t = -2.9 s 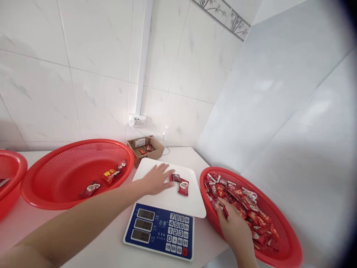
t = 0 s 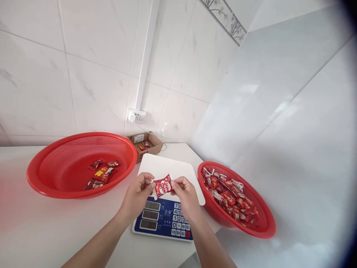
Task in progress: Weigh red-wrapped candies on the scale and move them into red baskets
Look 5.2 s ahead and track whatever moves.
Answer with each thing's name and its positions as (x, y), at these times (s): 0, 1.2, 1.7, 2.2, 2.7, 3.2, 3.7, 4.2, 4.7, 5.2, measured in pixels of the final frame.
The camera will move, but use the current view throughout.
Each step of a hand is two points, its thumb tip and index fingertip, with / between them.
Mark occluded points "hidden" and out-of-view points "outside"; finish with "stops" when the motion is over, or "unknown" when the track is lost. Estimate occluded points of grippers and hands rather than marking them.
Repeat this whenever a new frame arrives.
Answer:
red and white KitKat candy: (163, 186) (166, 167) stops
small orange-red candy: hidden hidden hidden hidden hidden (178, 177) (166, 176) stops
long pink snack packet: hidden hidden hidden hidden hidden hidden hidden (220, 194) (223, 189) (177, 191)
left hand: (156, 182)/(154, 181) (153, 172)/(149, 165) (147, 171)/(143, 166) (149, 172)/(145, 168) (149, 173)/(145, 168) (149, 172)/(145, 169) (149, 173)/(146, 169) (148, 173)/(145, 170) (148, 173)/(146, 169) (165, 185)/(160, 172)
right hand: (171, 180)/(172, 185) (226, 199)/(226, 195) (233, 191)/(232, 196) unknown

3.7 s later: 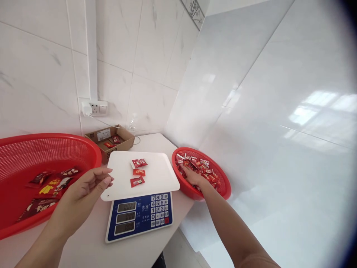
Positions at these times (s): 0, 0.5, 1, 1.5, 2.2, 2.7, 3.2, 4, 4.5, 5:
long pink snack packet: hidden (192, 175) (194, 170) (150, 186) (94, 200) (88, 201) (87, 200) (84, 201) (59, 209) (63, 209)
dark red candy packet: hidden hidden hidden (148, 172) (91, 181) (82, 179) (81, 179) (78, 179) (43, 182) (46, 182)
small red and white candy: hidden hidden hidden hidden (145, 176) (146, 168) stops
small red candy: hidden hidden hidden hidden (160, 174) (163, 174) (157, 181) stops
orange-red candy packet: hidden hidden hidden hidden hidden hidden hidden hidden (178, 192) (171, 185)
left hand: (112, 177)/(111, 172) (111, 178)/(110, 172) (111, 177)/(110, 172) (134, 185)/(130, 170) (96, 166)/(97, 170) (87, 164)/(89, 163) (86, 164)/(87, 158) (82, 164)/(83, 163) (32, 166)/(51, 155) (35, 165)/(54, 157)
right hand: (182, 178)/(179, 164) (192, 167)/(191, 159) (196, 163)/(200, 156) (149, 182)/(150, 170) (154, 176)/(156, 167) (157, 174)/(158, 167) (163, 177)/(152, 169) (156, 182)/(144, 176) (172, 192)/(174, 172) (173, 184)/(177, 169)

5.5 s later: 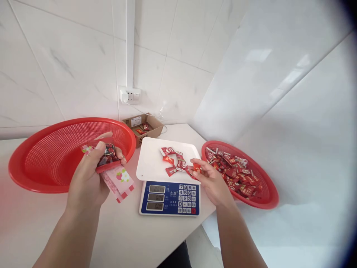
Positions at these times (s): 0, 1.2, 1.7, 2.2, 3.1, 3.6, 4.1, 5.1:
long pink snack packet: (117, 179) (124, 182) (124, 183) (128, 181) (154, 190) (183, 161) (186, 166) (186, 166)
dark red candy packet: (108, 156) (118, 158) (117, 158) (123, 156) (140, 160) (121, 153) (118, 152) (161, 175)
small red candy: (190, 172) (202, 170) (185, 164) (199, 167) (180, 195) (198, 190) (213, 185) (186, 192)
orange-red candy packet: (197, 169) (177, 163) (177, 163) (193, 158) (182, 216) (196, 186) (206, 199) (183, 211)
left hand: (105, 141)/(112, 136) (117, 144)/(121, 138) (118, 144)/(122, 136) (122, 145)/(129, 145) (138, 150)/(141, 151) (118, 142)/(121, 145) (117, 142)/(120, 144) (163, 183)/(167, 168)
right hand: (192, 170)/(191, 160) (201, 172)/(198, 162) (179, 163)/(182, 166) (197, 159)/(197, 157) (167, 193)/(168, 199) (193, 171)/(187, 171) (202, 178)/(199, 175) (176, 188)/(173, 180)

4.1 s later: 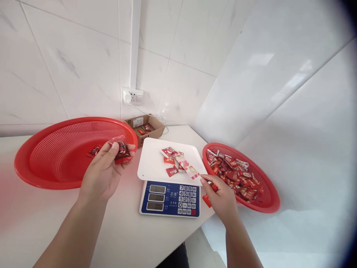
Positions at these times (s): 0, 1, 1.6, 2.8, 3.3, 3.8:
dark red candy packet: (122, 150) (163, 175) (165, 169) (173, 167) stops
small red candy: (214, 187) (187, 193) hidden hidden hidden hidden
orange-red candy packet: (207, 200) (184, 212) (179, 198) (217, 204) hidden hidden
left hand: (120, 141)/(123, 142) (164, 183)/(168, 169) (157, 177)/(164, 163) (134, 156)/(128, 138) (138, 155)/(132, 140) (143, 158)/(139, 144)
right hand: (203, 179)/(200, 177) (177, 188)/(173, 181) (171, 178)/(164, 175) (214, 180)/(209, 177) (232, 167)/(238, 161) (170, 171)/(168, 164)

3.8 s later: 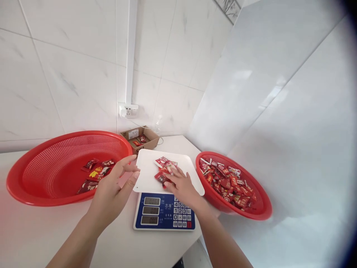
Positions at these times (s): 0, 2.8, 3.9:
left hand: (136, 170)/(133, 156) (86, 173)/(86, 165) (168, 174)/(164, 169)
right hand: (164, 182)/(162, 174) (202, 182)/(204, 175) (202, 182)/(203, 176)

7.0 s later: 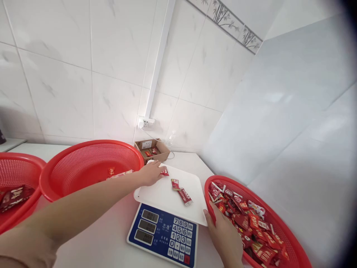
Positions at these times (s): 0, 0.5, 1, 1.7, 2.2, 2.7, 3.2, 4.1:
red and white KitKat candy: (164, 171) (166, 179) (153, 204) (128, 184) (114, 173) stops
red candy with white lettering: (185, 197) (185, 197) (185, 197) (185, 197) (185, 197) (185, 197) (185, 197) (155, 198)
small red and white candy: (175, 184) (175, 184) (175, 184) (168, 182) (162, 181) (139, 192) (131, 183) (97, 196)
left hand: (163, 176)/(165, 169) (162, 184)/(170, 170) (159, 213)/(164, 189) (122, 172)/(124, 160) (136, 182)/(139, 172) (135, 182)/(134, 185) (127, 175)/(129, 170) (142, 191)/(144, 190)
right hand: (209, 210)/(211, 204) (210, 209)/(213, 202) (161, 199)/(161, 211) (161, 174)/(165, 165) (162, 186)/(162, 173) (141, 195)/(144, 205) (151, 192)/(151, 201) (152, 200)/(154, 195)

